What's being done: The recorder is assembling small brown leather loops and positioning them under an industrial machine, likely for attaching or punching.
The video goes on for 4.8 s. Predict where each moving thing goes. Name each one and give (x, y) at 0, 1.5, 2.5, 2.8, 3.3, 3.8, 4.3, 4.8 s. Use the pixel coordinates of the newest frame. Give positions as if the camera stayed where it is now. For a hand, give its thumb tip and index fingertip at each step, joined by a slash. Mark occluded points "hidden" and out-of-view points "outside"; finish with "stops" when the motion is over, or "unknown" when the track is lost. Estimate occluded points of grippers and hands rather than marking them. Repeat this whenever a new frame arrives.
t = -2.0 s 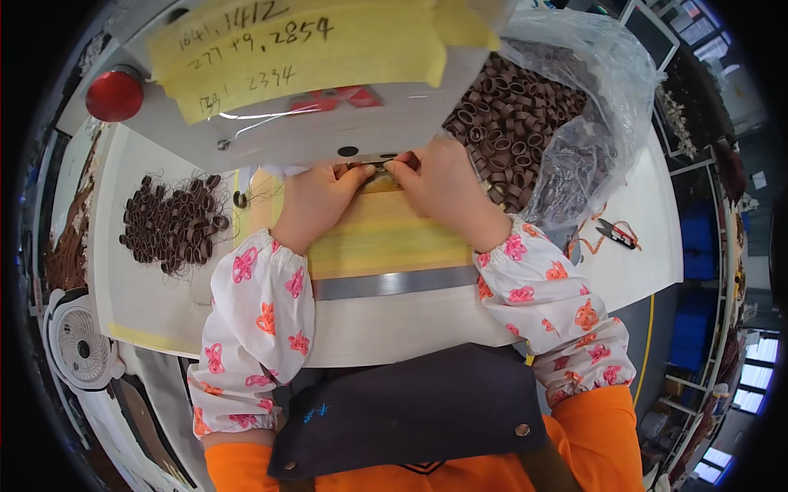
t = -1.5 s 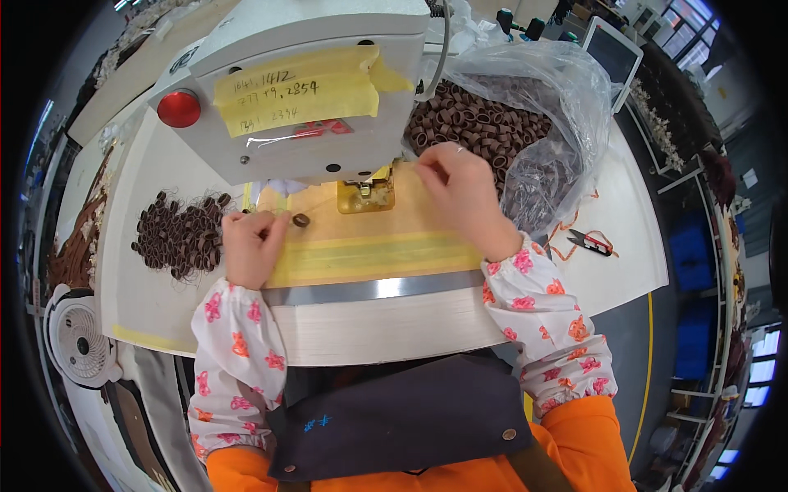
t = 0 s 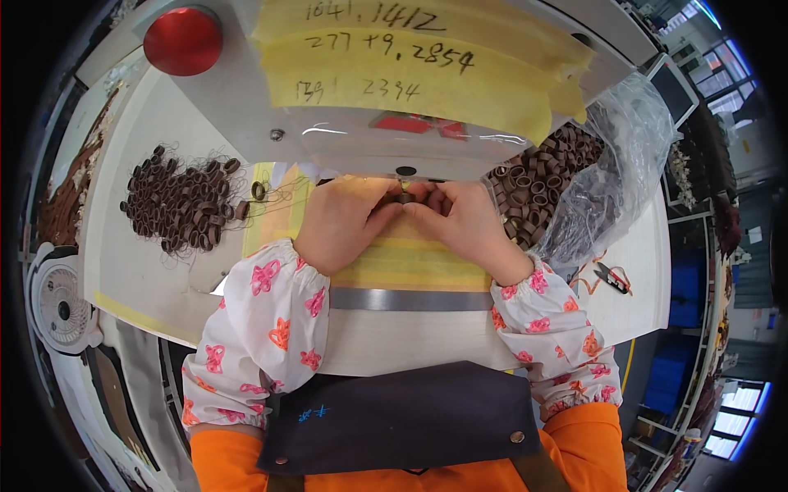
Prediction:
small brown leather loop: (404, 198) (407, 191) (407, 187) (405, 187) (406, 185) (405, 179) (413, 224) (408, 203)
left hand: (393, 207)/(397, 187) (397, 200)/(390, 190) (395, 184)/(388, 178) (395, 182)/(390, 173) (395, 183)/(387, 171) (397, 180)/(380, 175) (399, 228)/(412, 218) (392, 212)/(399, 197)
right hand: (414, 211)/(418, 194) (419, 199)/(426, 191) (425, 189)/(430, 187) (423, 186)/(433, 184) (419, 183)/(432, 182) (420, 181)/(431, 181) (411, 208)/(413, 204) (413, 216)/(417, 211)

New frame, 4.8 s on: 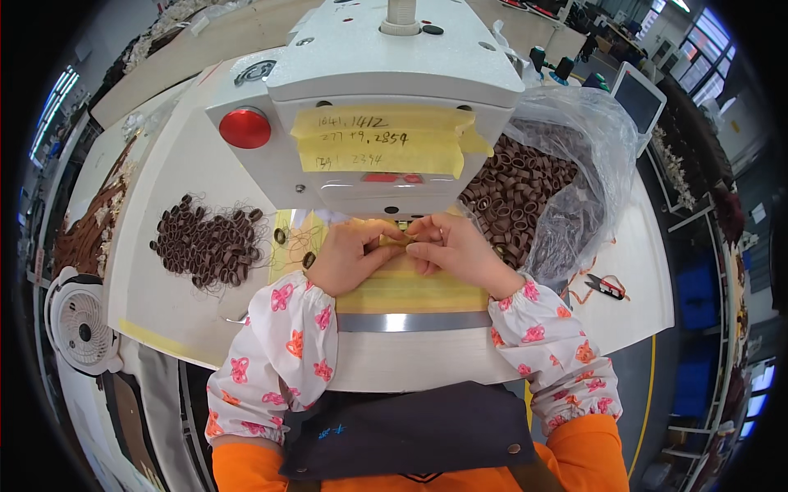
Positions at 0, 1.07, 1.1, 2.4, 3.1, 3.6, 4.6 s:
small brown leather loop: (405, 241) hidden hidden (401, 227) (335, 247) (333, 242) (327, 228)
small brown leather loop: hidden hidden hidden hidden hidden (482, 202) (388, 250)
left hand: (392, 250)/(397, 236) (391, 237)/(388, 224) (392, 237)/(388, 224) (388, 230)/(376, 236) (320, 245)/(304, 263) (378, 244)/(374, 227) (403, 258)/(393, 253)
right hand: (410, 251)/(413, 247) (421, 230)/(422, 221) (421, 230)/(423, 222) (414, 225)/(421, 225) (434, 229)/(442, 223) (479, 205)/(485, 194) (406, 262)/(399, 247)

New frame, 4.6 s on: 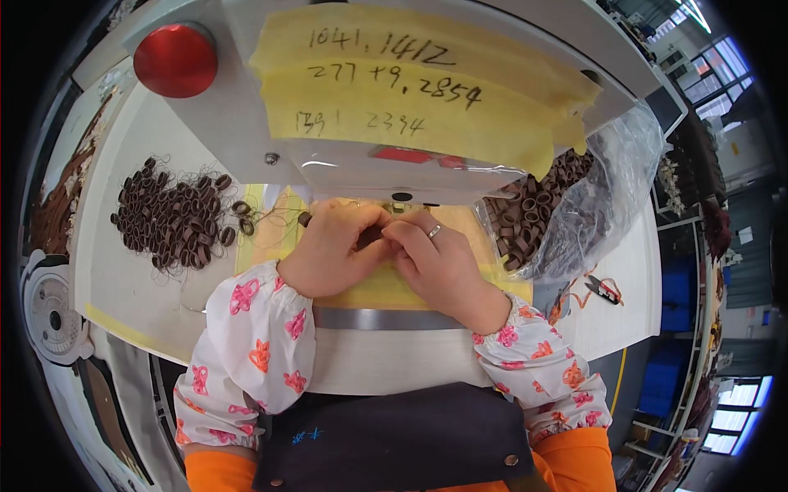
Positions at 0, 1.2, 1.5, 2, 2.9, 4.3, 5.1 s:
small brown leather loop: (379, 232) (401, 210) (401, 208) (399, 206) (398, 202) (395, 221) (403, 210)
left hand: (396, 244)/(385, 235) (387, 207)/(374, 202) (389, 205)/(377, 203) (389, 202)/(373, 211) (383, 199)/(360, 202) (379, 229)/(388, 204) (390, 209)/(371, 209)
right hand: (399, 248)/(393, 231) (413, 209)/(417, 203) (414, 206)/(419, 202) (415, 205)/(425, 201) (407, 202)/(422, 200) (397, 226)/(406, 221) (416, 204)/(424, 203)

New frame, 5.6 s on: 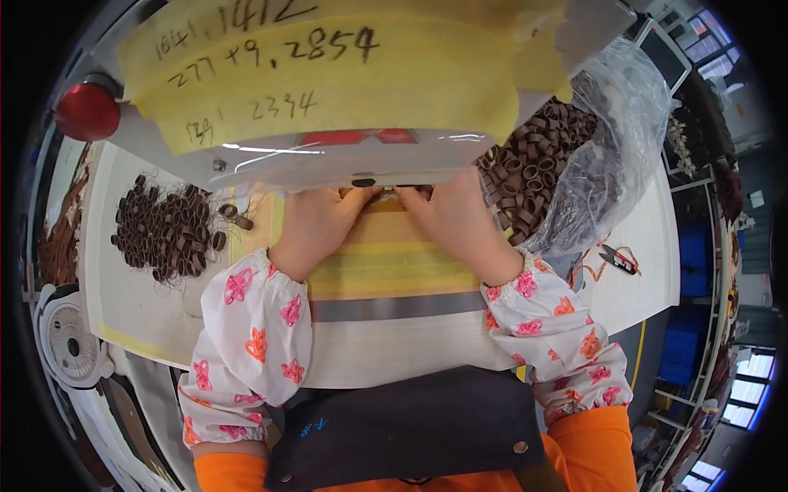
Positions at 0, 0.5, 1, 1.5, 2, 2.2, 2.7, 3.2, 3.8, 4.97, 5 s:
small brown leather loop: (388, 189) (390, 191) (390, 189) (391, 187) (296, 221) (288, 230) (282, 217) stops
small brown leather loop: hidden hidden hidden hidden hidden hidden hidden (417, 206) (389, 220) (390, 188) (392, 188)
left hand: (376, 185)/(353, 195) (373, 187)/(365, 182) (366, 189)/(362, 176) (377, 182)/(357, 191) (288, 215)/(270, 234) (265, 207)/(259, 210) (363, 193)/(350, 180) (372, 213)/(373, 204) (393, 236)/(385, 212) (379, 193)/(371, 185) (379, 192)/(371, 184)
right hand: (405, 184)/(415, 184) (406, 184)/(416, 183) (401, 181)/(409, 177) (406, 182)/(416, 181) (443, 165)/(447, 159) (480, 115)/(489, 111) (487, 115)/(487, 105) (417, 206)/(411, 194) (401, 225)/(404, 214) (407, 191)/(411, 185) (407, 190)/(411, 185)

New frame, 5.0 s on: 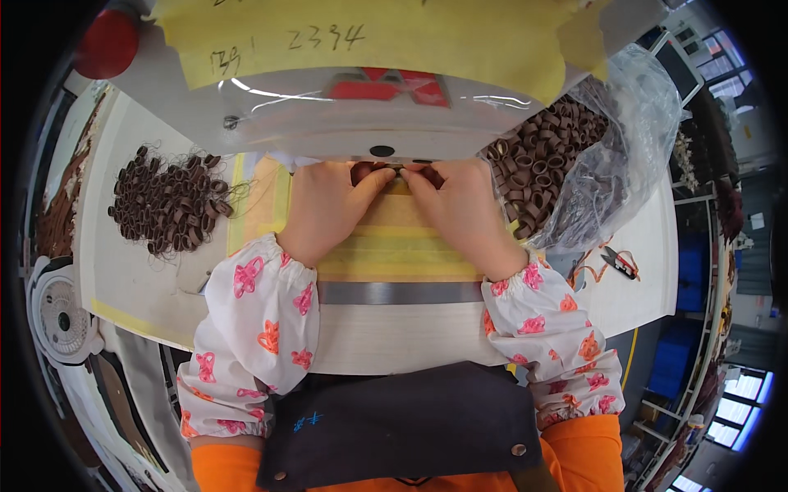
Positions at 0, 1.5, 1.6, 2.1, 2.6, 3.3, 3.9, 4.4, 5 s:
small brown leather loop: (398, 172) (394, 169) (393, 170) (401, 175) (399, 292) (390, 175) stops
left hand: (384, 176)/(377, 167) (382, 164)/(365, 169) (381, 162)/(365, 167) (365, 176)/(365, 168) (392, 202)/(399, 195) (380, 180)/(371, 176) (375, 171)/(378, 169) (374, 171)/(369, 166) (381, 164)/(360, 176)
right hand: (414, 175)/(418, 170) (411, 165)/(422, 163) (410, 165)/(420, 163) (401, 169)/(419, 165) (387, 279)/(392, 265) (402, 178)/(412, 173) (414, 169)/(423, 167) stops

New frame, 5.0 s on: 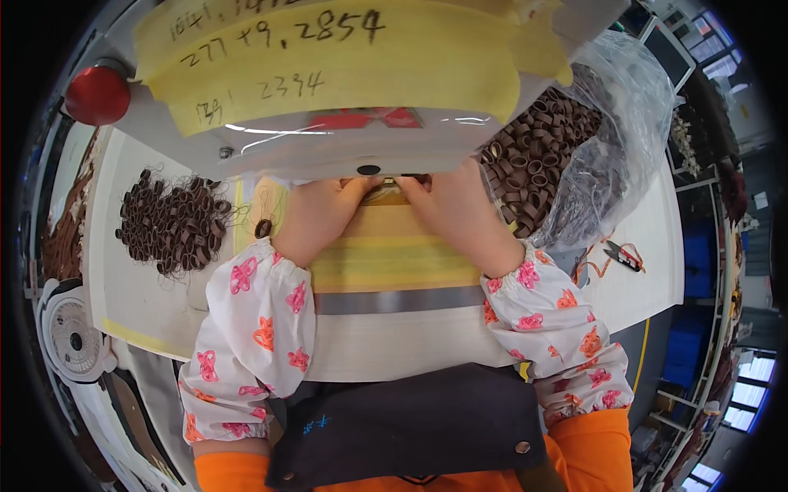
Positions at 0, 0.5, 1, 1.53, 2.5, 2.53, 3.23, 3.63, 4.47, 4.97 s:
small brown leather loop: (389, 182) (394, 182) (285, 219) (280, 203) (280, 203) (280, 203) (280, 203) (280, 203) (280, 203) hidden
small brown leather loop: hidden hidden (465, 111) (418, 169) (402, 201) (402, 201) (395, 214) (381, 198) (391, 188) (395, 179)
left hand: (379, 174)/(360, 187) (380, 178)/(362, 191) (255, 209)/(255, 210) (368, 183)/(352, 175) (380, 199)/(381, 197) (381, 198)/(381, 197) (393, 231)/(393, 206) (385, 206)/(378, 197) (384, 196)/(377, 181) (383, 177)/(376, 172)
right hand: (407, 177)/(416, 176) (404, 177)/(415, 174) (470, 118)/(478, 110) (423, 175)/(422, 158) (405, 207)/(395, 192) (406, 206)/(396, 191) (404, 218)/(397, 200) (395, 218)/(395, 196) (406, 198)/(410, 188) (410, 178)/(413, 176)

